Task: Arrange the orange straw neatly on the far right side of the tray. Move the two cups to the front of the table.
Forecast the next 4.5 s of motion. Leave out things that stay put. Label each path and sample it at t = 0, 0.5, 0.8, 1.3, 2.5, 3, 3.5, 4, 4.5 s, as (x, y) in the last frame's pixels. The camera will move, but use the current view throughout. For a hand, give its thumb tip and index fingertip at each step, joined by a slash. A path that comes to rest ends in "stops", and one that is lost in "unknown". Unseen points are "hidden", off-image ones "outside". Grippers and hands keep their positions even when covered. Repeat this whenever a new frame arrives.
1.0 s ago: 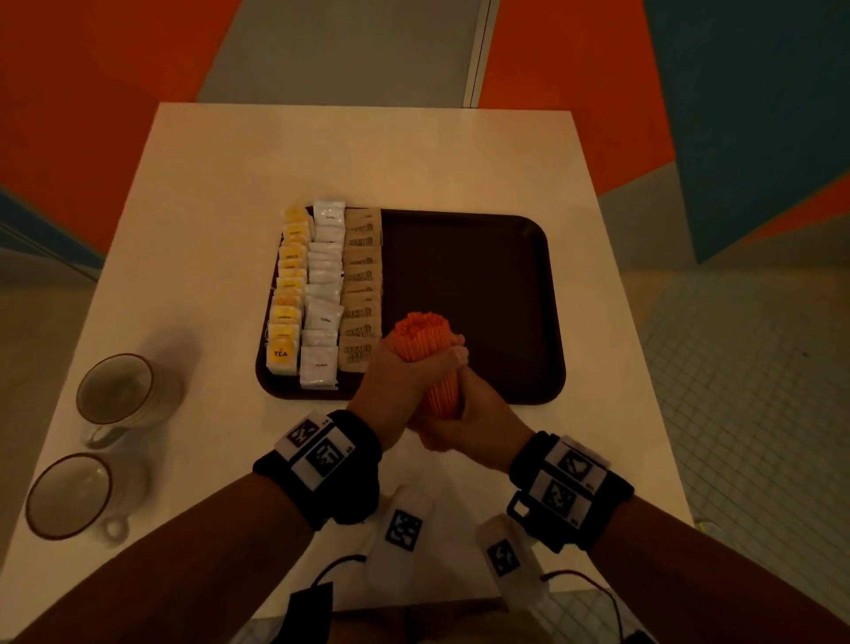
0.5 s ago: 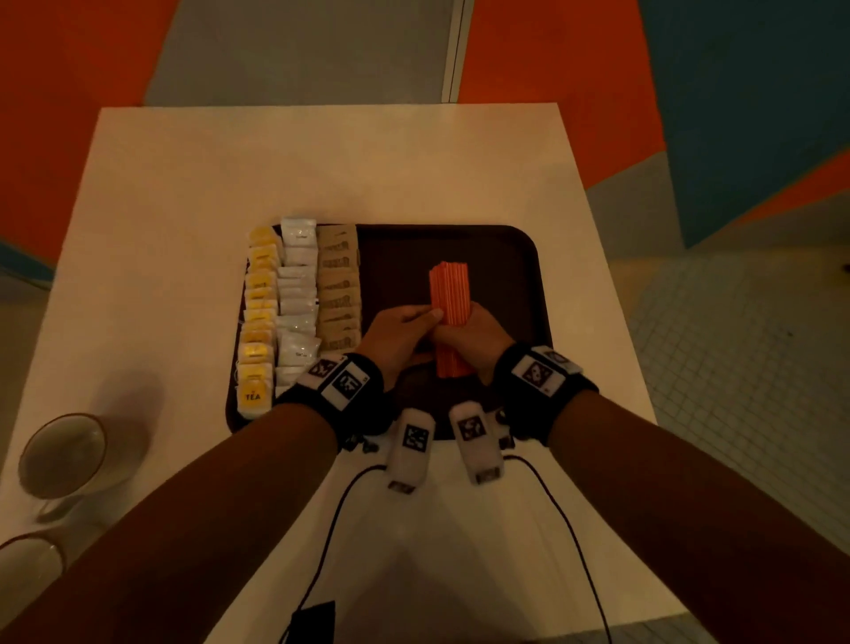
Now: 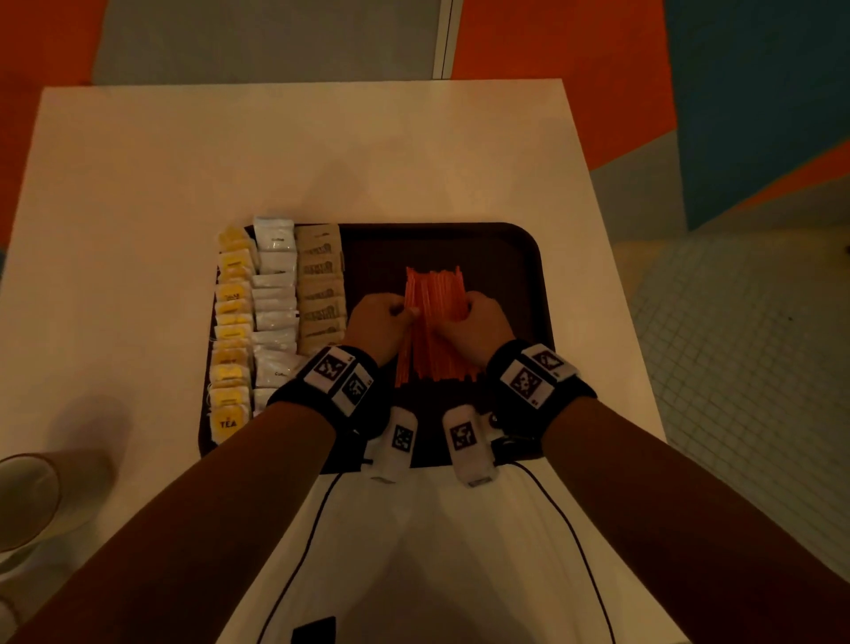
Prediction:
bunch of orange straws: (434, 324) (439, 325) (439, 326) (435, 325) (439, 323) (426, 163) stops
dark tray with tea and sugar packets: (379, 343) (379, 343) (379, 343) (379, 343) (379, 343) (393, 344) (388, 343) (377, 225) (378, 165)
left hand: (416, 304)/(418, 316) (396, 310)/(406, 310) (390, 316)/(396, 326) (391, 299)/(406, 298) (394, 289)/(409, 275) (266, 487)/(276, 460) (243, 488)/(254, 473) (252, 343)/(256, 336) (265, 263)/(269, 257)
right hand: (433, 316)/(445, 308) (475, 315)/(468, 309) (483, 330)/(472, 321) (467, 340)/(462, 319) (445, 378)/(428, 374) (498, 463)/(486, 447) (493, 459)/(484, 454) (477, 325)/(469, 318) (476, 261)/(471, 256)

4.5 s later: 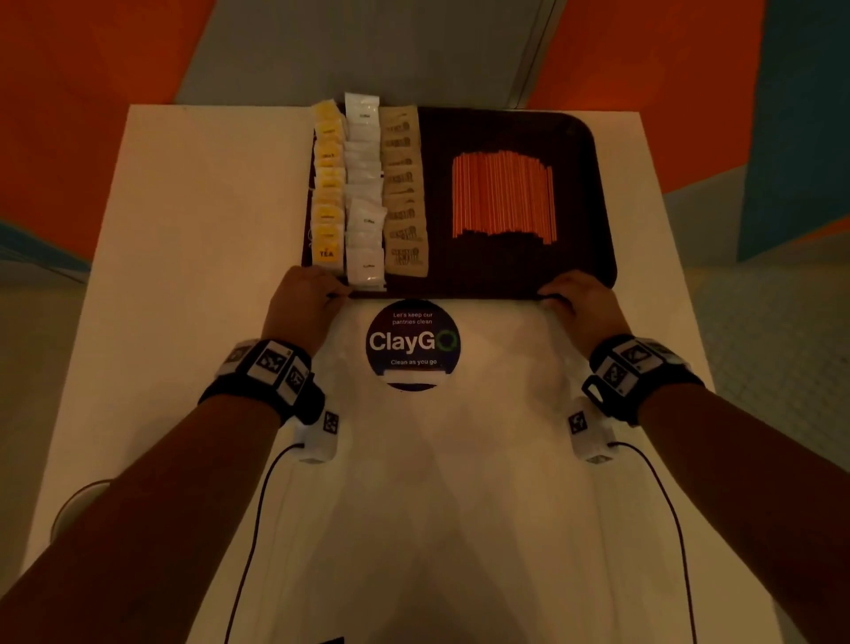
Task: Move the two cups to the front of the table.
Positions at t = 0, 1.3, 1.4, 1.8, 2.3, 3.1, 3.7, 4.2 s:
white cup with brown rim: (78, 505) (78, 505) (78, 505) (109, 525) (197, 509) (211, 481) (233, 245) (254, 155)
white cup with brown rim: outside outside outside (98, 640) (115, 579) (152, 536) (162, 265) (170, 160)
left hand: (342, 296)/(344, 289) outside outside/(41, 633) outside/(62, 585) outside/(69, 524) (112, 603)/(129, 613) (146, 305)/(156, 319) (149, 189)/(169, 203)
right hand: (552, 303)/(544, 297) (339, 594)/(342, 544) (262, 601)/(271, 514) (124, 572)/(105, 471) (236, 556)/(237, 487) (209, 540)/(209, 576) (244, 288)/(245, 305) (266, 202)/(273, 207)

